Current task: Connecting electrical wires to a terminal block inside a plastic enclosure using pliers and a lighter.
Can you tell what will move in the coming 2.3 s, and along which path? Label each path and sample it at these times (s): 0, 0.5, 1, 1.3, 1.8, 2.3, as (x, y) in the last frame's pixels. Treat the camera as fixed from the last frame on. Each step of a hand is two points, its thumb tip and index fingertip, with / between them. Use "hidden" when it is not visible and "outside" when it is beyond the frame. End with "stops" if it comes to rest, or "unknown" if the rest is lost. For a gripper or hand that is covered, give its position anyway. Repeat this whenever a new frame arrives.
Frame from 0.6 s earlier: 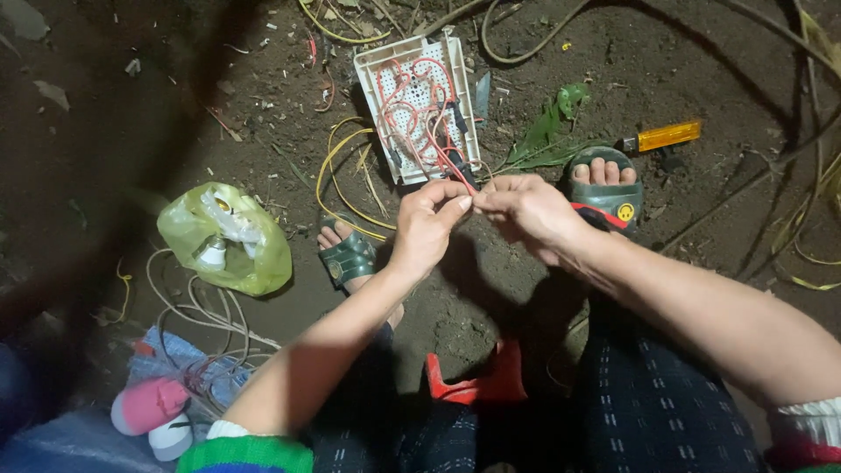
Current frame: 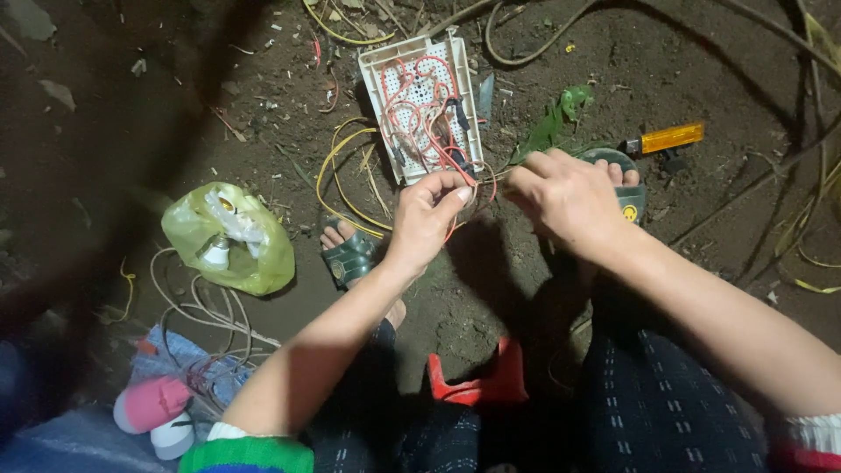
left hand: (468, 188)/(472, 185) (467, 182)/(467, 185) (457, 181)/(465, 183) (456, 183)/(462, 185) (458, 184)/(466, 187) (456, 195)/(461, 199)
right hand: (509, 186)/(518, 191) (575, 225)/(575, 217) (580, 229)/(578, 220) (578, 227)/(583, 212) (466, 191)/(472, 179) (466, 199)/(473, 198)

